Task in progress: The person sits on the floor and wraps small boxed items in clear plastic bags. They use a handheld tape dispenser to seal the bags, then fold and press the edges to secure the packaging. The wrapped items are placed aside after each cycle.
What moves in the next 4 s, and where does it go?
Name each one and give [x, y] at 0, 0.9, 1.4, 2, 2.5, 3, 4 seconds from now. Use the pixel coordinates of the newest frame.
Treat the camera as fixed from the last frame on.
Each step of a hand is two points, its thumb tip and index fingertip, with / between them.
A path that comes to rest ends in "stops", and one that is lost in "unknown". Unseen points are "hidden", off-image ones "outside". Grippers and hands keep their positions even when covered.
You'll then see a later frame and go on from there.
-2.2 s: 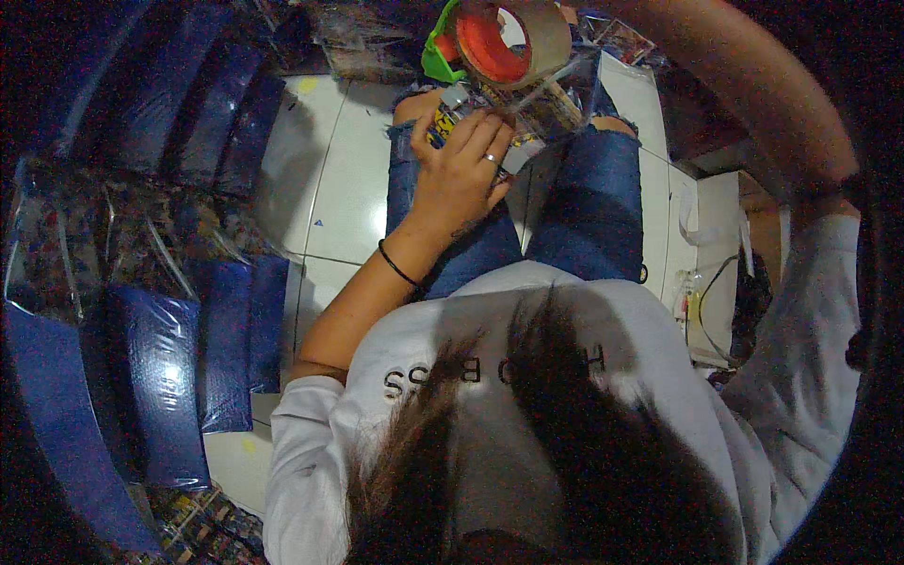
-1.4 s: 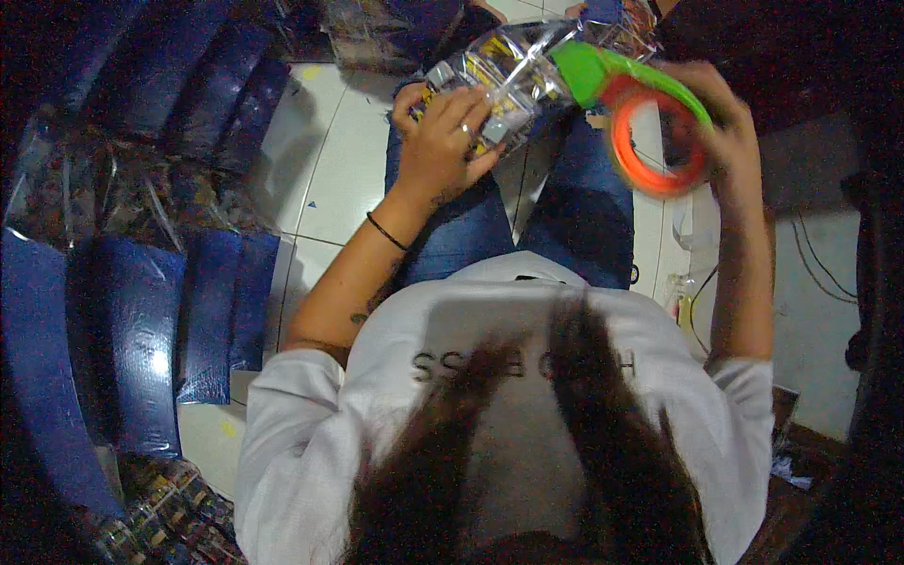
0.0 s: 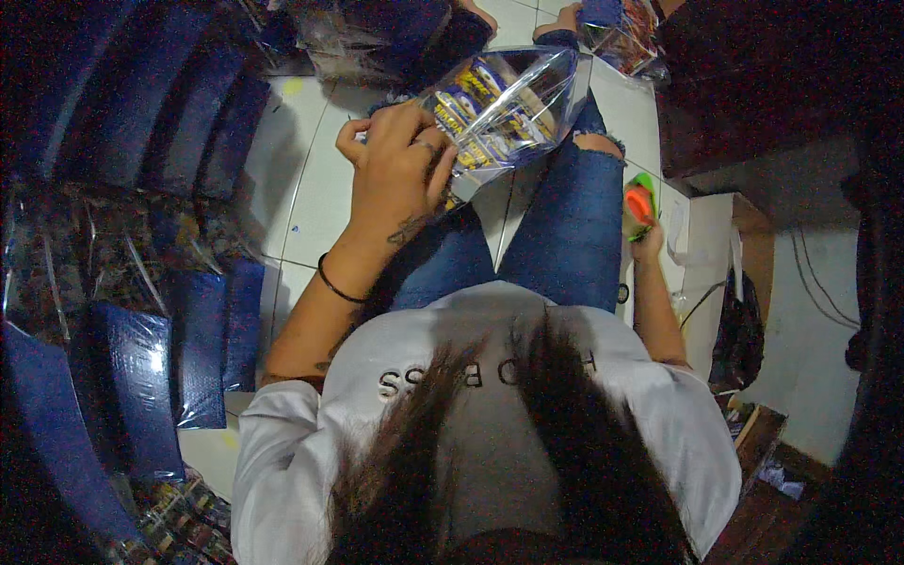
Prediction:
green and orange tape dispenser: [640, 206] [641, 183] stops
left hand: [449, 157]/[442, 142] [485, 82]/[474, 74] [492, 74]/[482, 77] [467, 117]/[449, 106] [497, 79]/[489, 72] [489, 75]/[477, 65] [457, 121]/[447, 110]
right hand: [651, 211]/[643, 205] [509, 89]/[497, 71] [523, 78]/[509, 68] [536, 70]/[533, 64] [530, 62]/[530, 59] [533, 85]/[509, 68] [533, 102]/[503, 65]

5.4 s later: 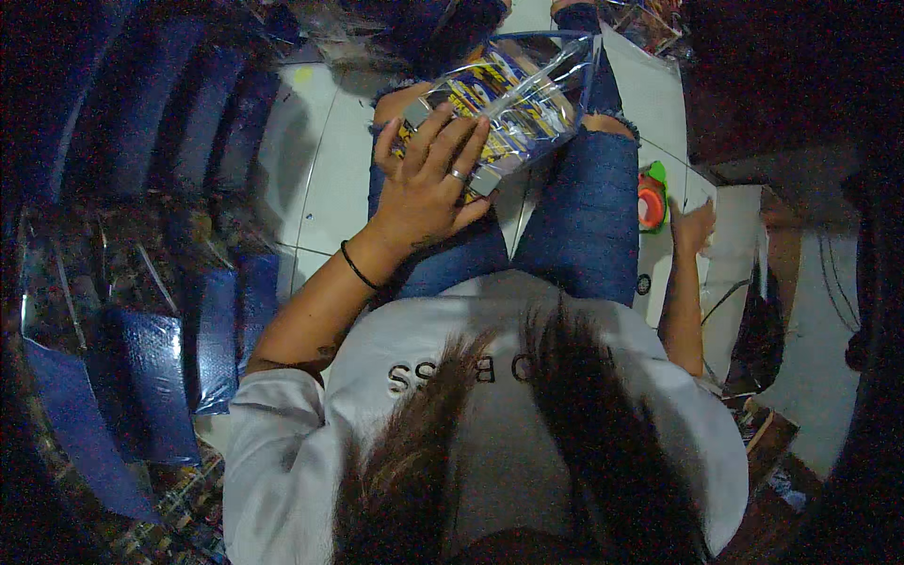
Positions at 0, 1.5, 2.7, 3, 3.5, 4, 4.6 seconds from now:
green and orange tape dispenser: [651, 198] [538, 136] [659, 197] [658, 184] stops
blue and yellow Sonic toy truck in clear plastic: [497, 110] [479, 112] [481, 90] [482, 82] [555, 67] hidden hidden
red and blue Wonder Woman toy truck in clear plastic: [647, 23] [647, 23] [647, 23] [647, 23] [647, 23] [645, 11] outside
left hand: [492, 196]/[485, 122] [492, 203]/[493, 151] [463, 219]/[480, 191] [447, 166]/[368, 84] unknown
right hand: [666, 191]/[704, 191] [575, 158]/[546, 84] [665, 193]/[672, 195] [586, 73]/[601, 11] [680, 92]/[628, 66] unknown

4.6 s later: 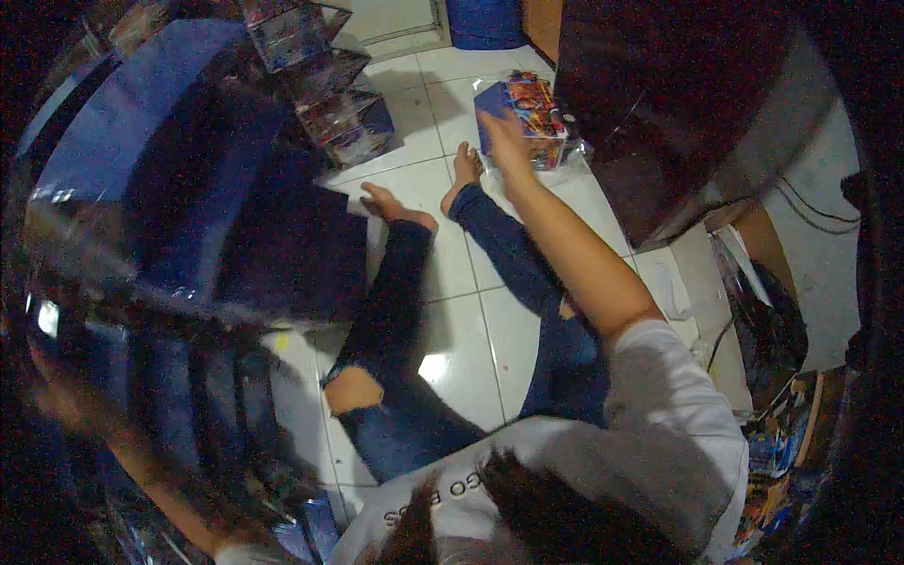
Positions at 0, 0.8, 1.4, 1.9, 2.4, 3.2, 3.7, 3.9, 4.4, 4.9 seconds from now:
red and blue Wonder Woman toy truck in clear plastic: [525, 123] [560, 109] [570, 286] [464, 325] [468, 323] [478, 328] [499, 268] [507, 243] [457, 282] [417, 301]
left hand: [69, 315]/[53, 284] [363, 396]/[313, 371] [374, 432]/[358, 352] [354, 476]/[294, 405] [234, 435]/[246, 402] [205, 431]/[215, 404] [292, 406]/[209, 381] [478, 353]/[406, 256] [319, 312]/[348, 329] [282, 354]/[300, 339]
right hand: [478, 113]/[481, 109] outside [825, 132]/[801, 135] [691, 322]/[642, 292] [610, 407]/[603, 283] [720, 286]/[671, 259] unknown

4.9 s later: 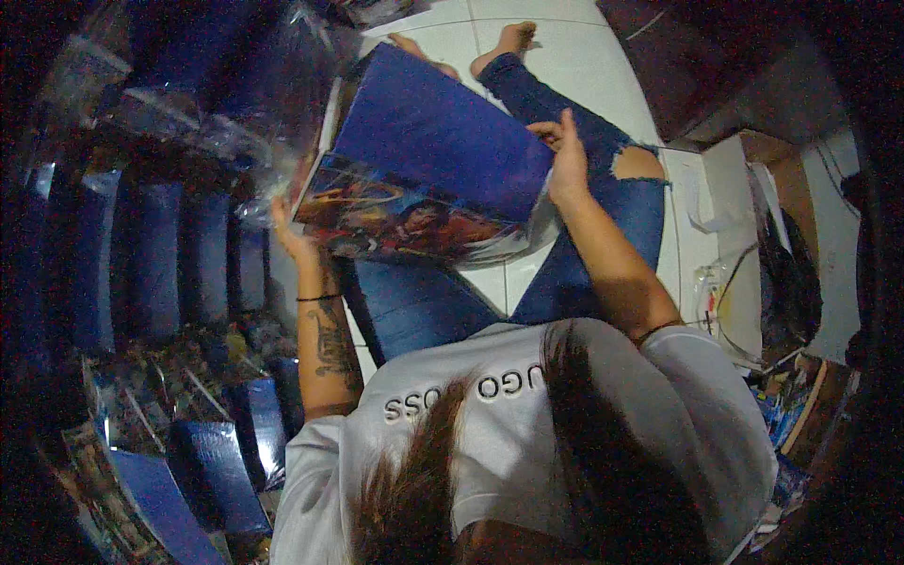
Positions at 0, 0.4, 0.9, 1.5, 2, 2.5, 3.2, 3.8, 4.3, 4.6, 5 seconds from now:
red and blue Wonder Woman toy truck in clear plastic: [427, 158] [423, 156] [428, 153] [478, 171] [493, 163] [475, 162] [472, 152] [458, 156] [464, 150] [468, 167] [474, 162]
left hand: [277, 200]/[298, 186] [274, 198]/[299, 181] [274, 197]/[291, 184] [332, 201]/[356, 173] [380, 202]/[388, 169] [575, 260]/[570, 192] [534, 198]/[436, 109] [527, 206]/[491, 151] [519, 212]/[493, 169] [521, 220]/[492, 189] [525, 234]/[503, 204]
right hand: [557, 108]/[522, 127] [590, 122]/[548, 140] [568, 114]/[552, 147] [659, 2]/outside outside [476, 36]/[485, 22] [521, 112]/[484, 86] [538, 93]/[498, 47] [525, 78]/[491, 34] [645, 78]/[685, 50] [628, 181]/[633, 186]

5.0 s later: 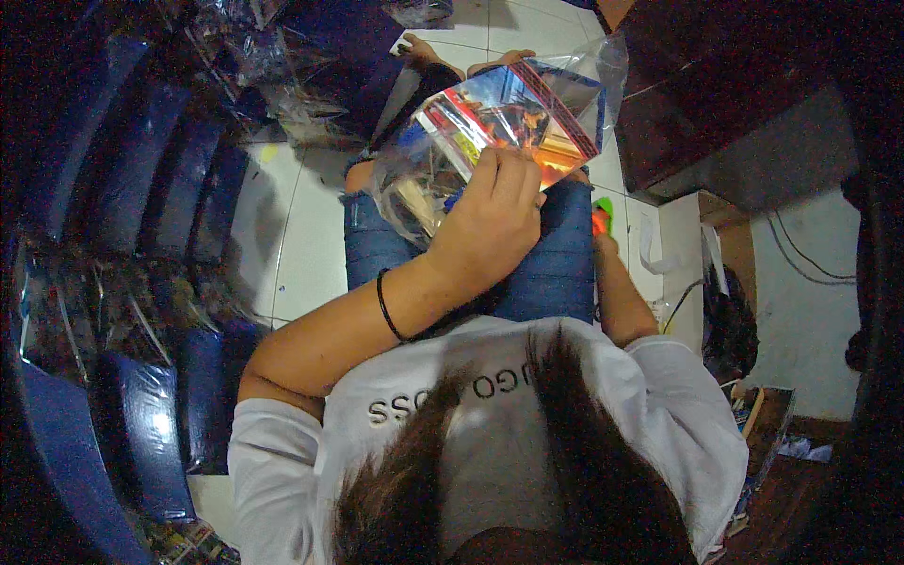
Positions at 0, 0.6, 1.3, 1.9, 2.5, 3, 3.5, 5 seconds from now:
green and orange tape dispenser: [602, 219] [496, 47] [576, 218] [575, 283] [638, 221] [641, 246] hidden hidden
red and blue Wonder Woman toy truck in clear plastic: [494, 138] [483, 150] [495, 161] [494, 131] [459, 115] [494, 126] [504, 111] [488, 171]
left hand: [526, 204]/[512, 177] [528, 197]/[517, 165] [544, 237]/[533, 219] [511, 179]/[515, 159] [475, 236]/[502, 212] [413, 124]/[425, 120] outside [513, 181]/[504, 147]
right hand: [589, 210]/[592, 217] [499, 18]/[490, 6] [645, 239]/[637, 163] [579, 305]/[587, 250] [635, 231]/[651, 214] [463, 237]/[522, 159] [621, 164]/[610, 165] [537, 154]/[537, 145]

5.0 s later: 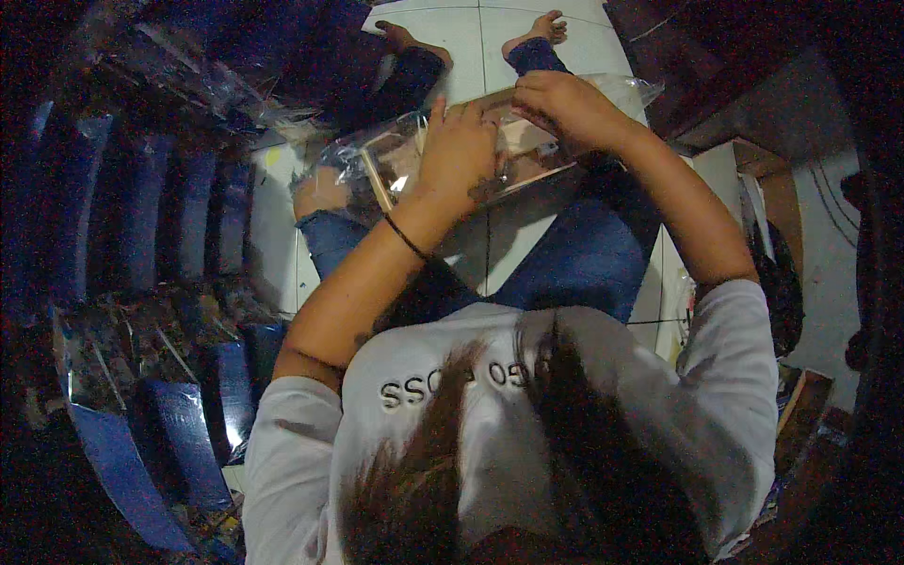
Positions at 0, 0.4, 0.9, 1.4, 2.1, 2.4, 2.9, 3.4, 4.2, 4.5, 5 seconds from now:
green and orange tape dispenser: hidden hidden [655, 190] [525, 39] [496, 56] [530, 108] [541, 227] [658, 198] [640, 198] [625, 199] [625, 199]
red and blue Wonder Woman toy truck in clear plastic: [473, 144] [461, 146] [473, 144] [472, 148] [476, 139] [475, 148] [480, 138] [487, 145] [516, 151] [514, 165] [506, 162]
left hand: [503, 151]/[488, 114] [470, 122]/[466, 111] [466, 124]/[460, 126] [475, 129]/[470, 129] [489, 125]/[487, 126] [488, 121]/[485, 118] [479, 112]/[476, 110] [508, 90]/[482, 105] [462, 157]/[438, 127] [455, 166]/[443, 155] [505, 314]/[528, 189]
right hand: [527, 116]/[526, 106] [484, 107]/[489, 102] [632, 200]/[631, 209] [547, 21]/outside [488, 32]/[502, 25] [550, 83]/[552, 45] [553, 229]/[549, 195] [647, 189]/[662, 179] [530, 55]/[505, 88] [514, 20]/outside [454, 21]/[447, 11]

